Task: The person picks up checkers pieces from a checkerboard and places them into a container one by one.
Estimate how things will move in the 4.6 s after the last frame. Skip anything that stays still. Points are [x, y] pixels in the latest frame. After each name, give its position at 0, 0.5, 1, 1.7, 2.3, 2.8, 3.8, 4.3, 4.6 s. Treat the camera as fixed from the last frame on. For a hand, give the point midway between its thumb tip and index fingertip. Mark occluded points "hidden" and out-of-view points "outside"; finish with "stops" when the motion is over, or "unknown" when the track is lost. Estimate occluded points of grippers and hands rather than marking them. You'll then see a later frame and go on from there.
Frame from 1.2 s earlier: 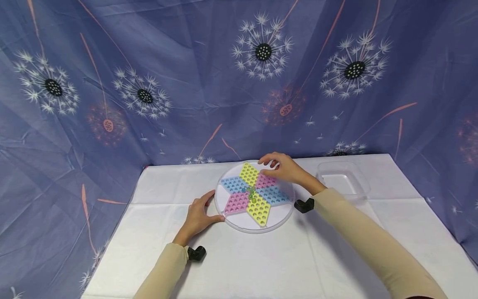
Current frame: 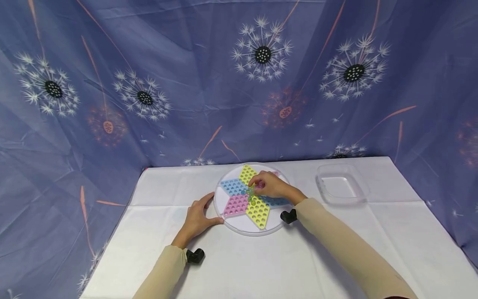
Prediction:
green glass marble: hidden [252, 191] [253, 191] [253, 188] [252, 176] [251, 174] [283, 171] [312, 166] [326, 166]
right hand: [255, 191] [256, 192] [256, 193] [258, 190] [256, 178] [255, 176] [286, 172] [317, 167] [330, 166]

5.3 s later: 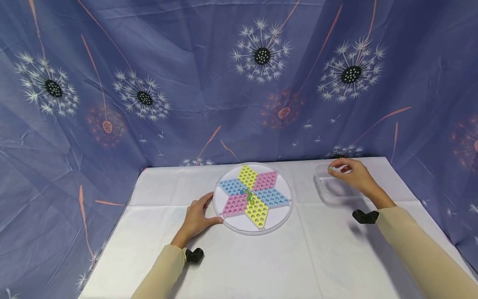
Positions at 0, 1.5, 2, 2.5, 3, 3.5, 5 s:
green glass marble: [330, 169] hidden hidden hidden hidden hidden [355, 198]
right hand: [334, 170] [331, 172] [330, 171] [327, 168] [315, 165] [295, 165] [256, 201]

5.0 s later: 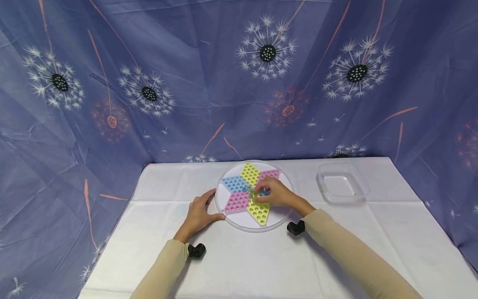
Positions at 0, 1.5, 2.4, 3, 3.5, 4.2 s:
yellow-green glass marble: [255, 199] [255, 199] [255, 182] [257, 179] [267, 173] [306, 166]
right hand: [258, 199] [260, 202] [260, 185] [261, 180] [271, 176] [310, 168]

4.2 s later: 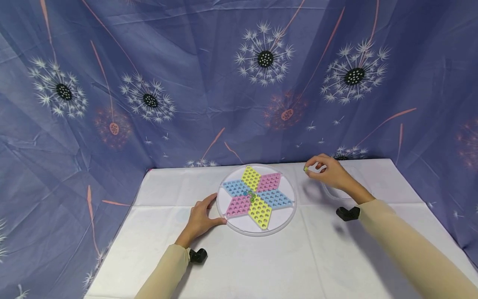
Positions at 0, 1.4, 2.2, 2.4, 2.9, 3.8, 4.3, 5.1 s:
yellow-green glass marble: [306, 169] [332, 171] [330, 174] [331, 174] [327, 198] stops
right hand: [310, 170] [336, 173] [335, 176] [335, 176] [334, 171] [325, 169] [308, 168] [276, 176]

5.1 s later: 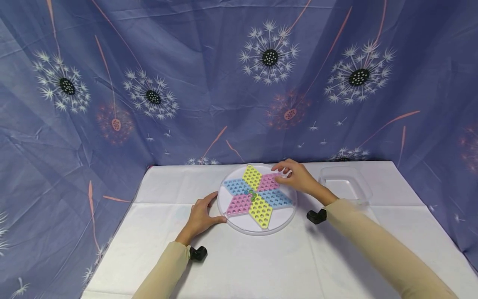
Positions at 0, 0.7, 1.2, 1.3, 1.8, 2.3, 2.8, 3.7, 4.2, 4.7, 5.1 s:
green glass marble: hidden hidden [253, 192] [253, 192] [254, 192] [254, 193] [253, 192] [256, 187] [256, 181] [256, 180] [261, 178]
right hand: [278, 175] [262, 183] [259, 190] [259, 191] [259, 195] [259, 196] [259, 196] [261, 190] [260, 182] [260, 182] [265, 181]

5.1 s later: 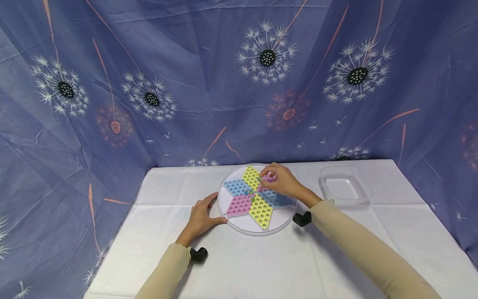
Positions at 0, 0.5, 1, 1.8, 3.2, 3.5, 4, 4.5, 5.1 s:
green glass marble: [261, 179] [279, 176] [307, 172] [333, 172] [333, 177] [334, 193] stops
right hand: [265, 181] [284, 178] [313, 174] [338, 174] [337, 179] [336, 176] [336, 175] [330, 170] [320, 170]

